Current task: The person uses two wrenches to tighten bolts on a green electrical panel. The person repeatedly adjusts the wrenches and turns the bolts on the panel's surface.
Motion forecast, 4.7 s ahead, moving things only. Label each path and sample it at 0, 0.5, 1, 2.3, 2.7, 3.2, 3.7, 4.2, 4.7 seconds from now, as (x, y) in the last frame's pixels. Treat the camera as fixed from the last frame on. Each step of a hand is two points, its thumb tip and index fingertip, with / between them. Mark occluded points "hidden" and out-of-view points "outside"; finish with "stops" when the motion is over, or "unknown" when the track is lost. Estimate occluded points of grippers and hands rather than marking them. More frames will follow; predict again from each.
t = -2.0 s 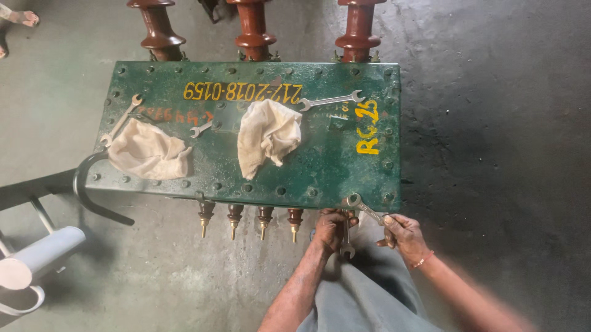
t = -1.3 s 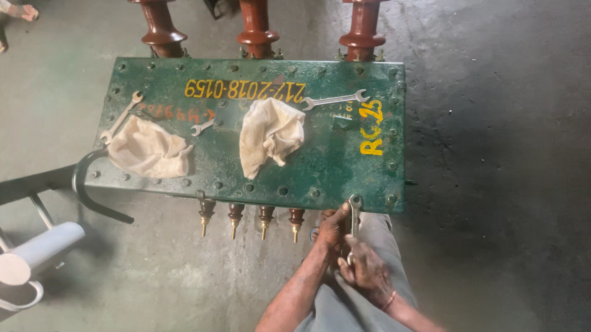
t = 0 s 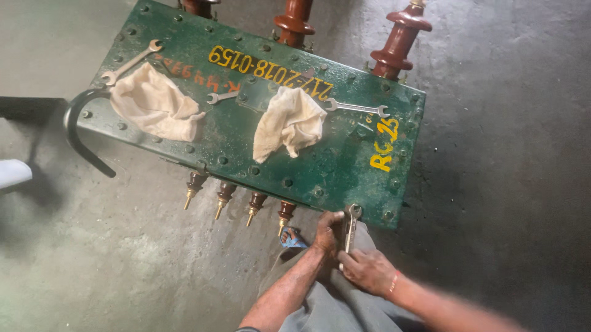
silver open-ended wrench: (350, 236) (388, 158) (378, 227) (364, 231) (364, 231) (355, 235) (328, 167) (383, 220) (373, 223)
left hand: (339, 213)/(349, 215) (351, 212)/(348, 209) (343, 206)/(345, 212) (341, 205)/(348, 210) (340, 207)/(351, 211) (338, 206)/(353, 212) (328, 202)/(344, 206) (354, 205)/(352, 208) (349, 202)/(351, 206)
right hand: (344, 268)/(339, 256) (368, 163)/(378, 157) (389, 244)/(390, 237) (368, 256)/(362, 247) (378, 264)/(368, 252) (358, 264)/(357, 259) (323, 173)/(330, 168) (393, 210)/(398, 207) (373, 228)/(385, 225)

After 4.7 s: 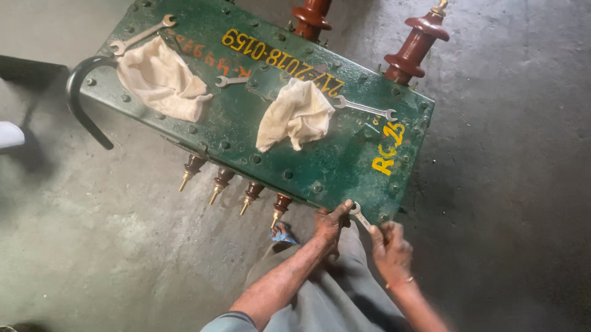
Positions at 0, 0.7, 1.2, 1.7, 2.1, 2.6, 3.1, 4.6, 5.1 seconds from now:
silver open-ended wrench: (368, 226) (369, 227) (369, 227) (326, 189) (377, 191) (377, 222) hidden (382, 219) (362, 236)
steel double open-ended wrench: hidden (340, 238) (338, 238) (337, 238) (333, 231) (333, 237) (318, 250) (335, 231) (336, 233)
left hand: (347, 203)/(348, 207) (328, 200)/(340, 205) (331, 201)/(347, 209) (334, 206)/(342, 203) (339, 210)/(343, 207) (345, 214)/(350, 214) (344, 209)/(349, 202) stops
right hand: (368, 232)/(380, 230) (320, 166)/(327, 171) (368, 245)/(377, 230) (321, 190)/(330, 185) (375, 171)/(390, 170) (381, 225)/(393, 213) (315, 195)/(323, 193) (388, 216)/(399, 217) (358, 260)/(358, 243)

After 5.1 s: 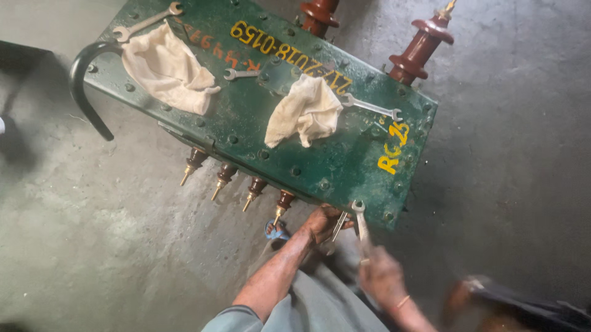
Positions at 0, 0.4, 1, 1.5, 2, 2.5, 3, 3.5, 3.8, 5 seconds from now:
silver open-ended wrench: (364, 233) (372, 223) (384, 209) (366, 224) (333, 215) (311, 245) (369, 198) (360, 211) (360, 207) (372, 241)
steel double open-ended wrench: (337, 230) (332, 245) hidden hidden hidden (330, 220) (327, 232) (316, 242) (316, 239) (328, 245)
left hand: (342, 208)/(350, 204) (341, 209)/(349, 202) (357, 199)/(349, 197) (350, 195)/(347, 193) (324, 196)/(339, 200) (328, 192)/(337, 195) (326, 202)/(332, 202) (317, 202)/(321, 205) (312, 196)/(322, 198) (332, 205)/(338, 213)
right hand: (360, 257)/(360, 240) (309, 210)/(317, 210) (407, 196)/(404, 184) (368, 229)/(367, 232) (310, 211)/(306, 222) (317, 262)/(311, 261) (380, 200)/(379, 198) (365, 207)/(368, 205) (362, 203)/(368, 201) (377, 247)/(385, 254)

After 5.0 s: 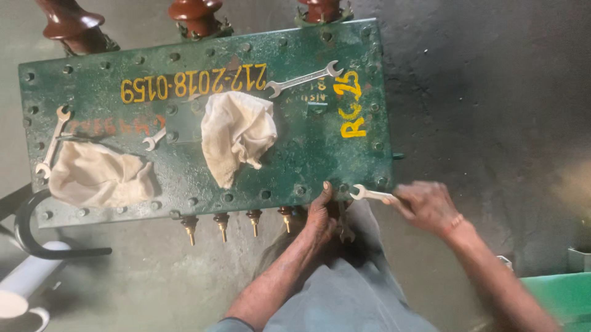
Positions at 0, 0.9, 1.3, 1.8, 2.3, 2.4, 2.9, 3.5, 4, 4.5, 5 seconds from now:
silver open-ended wrench: (382, 196) (359, 188) (345, 204) (349, 220) (379, 188) (374, 186) (375, 182) (366, 176) (361, 204) (376, 189) (367, 178)
steel double open-ended wrench: (344, 220) (348, 213) (348, 214) (347, 215) (346, 217) (348, 216) (347, 209) (348, 199) (348, 214) (345, 217) (344, 218)
left hand: (326, 183)/(339, 182) (326, 157)/(344, 160) (324, 169)/(345, 173) (328, 186)/(346, 189) (330, 178)/(348, 181) (332, 176)/(349, 182) (347, 175)/(357, 177) (346, 157)/(360, 156) (338, 178)/(355, 187) (334, 184)/(351, 189) (331, 183)/(349, 185)
right hand: (390, 202)/(403, 202) (357, 190)/(365, 192) (345, 214)/(346, 218) (350, 227)/(348, 234) (383, 191)/(392, 193) (382, 188)/(390, 188) (382, 193)/(379, 183) (365, 179)/(368, 191) (367, 215)/(359, 222) (381, 192)/(399, 195) (368, 178)/(388, 171)

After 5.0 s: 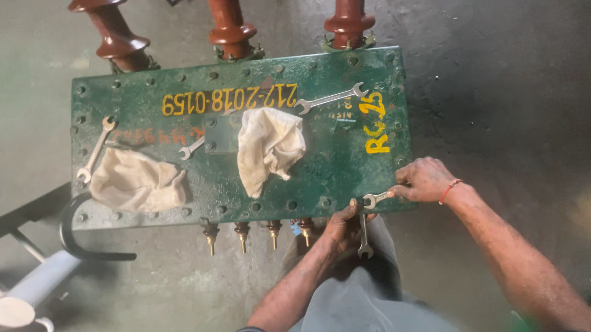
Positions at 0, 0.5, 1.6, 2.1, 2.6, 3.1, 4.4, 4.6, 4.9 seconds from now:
silver open-ended wrench: (389, 195) (388, 200) (389, 217) (389, 203) (376, 207) (393, 216) (385, 238) (394, 217) (390, 212)
steel double open-ended wrench: (364, 234) (363, 213) (360, 239) (364, 227) (367, 214) (363, 237) (366, 233) (363, 235) (362, 236)
left hand: (352, 199)/(368, 202) (354, 176)/(368, 178) (347, 204)/(359, 206) (351, 185)/(367, 188) (361, 176)/(379, 183) (350, 202)/(366, 205) (354, 193)/(374, 207) (351, 199)/(371, 205) (350, 199)/(369, 204)
right hand: (390, 194)/(409, 189) (387, 199)/(398, 199) (392, 216)/(410, 223) (390, 207)/(402, 209) (375, 212)/(377, 223) (397, 222)/(415, 230) (385, 241)/(395, 254) (394, 223)/(413, 233) (387, 214)/(400, 220)

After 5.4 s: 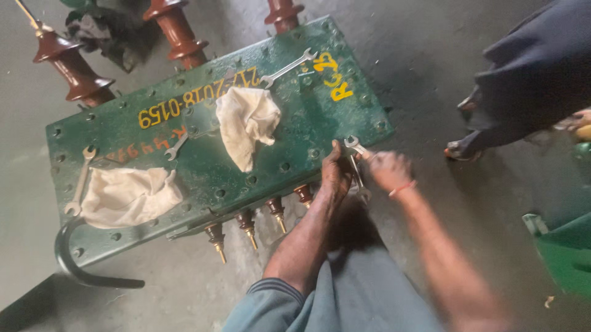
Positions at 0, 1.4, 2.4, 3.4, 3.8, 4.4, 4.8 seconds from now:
silver open-ended wrench: (365, 153) (370, 148) (370, 167) (371, 185) (362, 160) (365, 155) (358, 159)
steel double open-ended wrench: (358, 177) (355, 176) (355, 196) (357, 187) (354, 192) (354, 187) (353, 174)
left hand: (334, 136)/(350, 139) (333, 140)/(349, 142) (330, 170)/(351, 175) (333, 152)/(352, 152) (330, 165)/(352, 170) (327, 152)/(346, 152) (333, 133)/(347, 134)
right hand: (366, 147)/(371, 154) (364, 147)/(376, 155) (375, 166)/(387, 169) (371, 186)/(386, 198) (371, 163)/(391, 162) (362, 155)/(378, 162) (357, 151)/(362, 165)

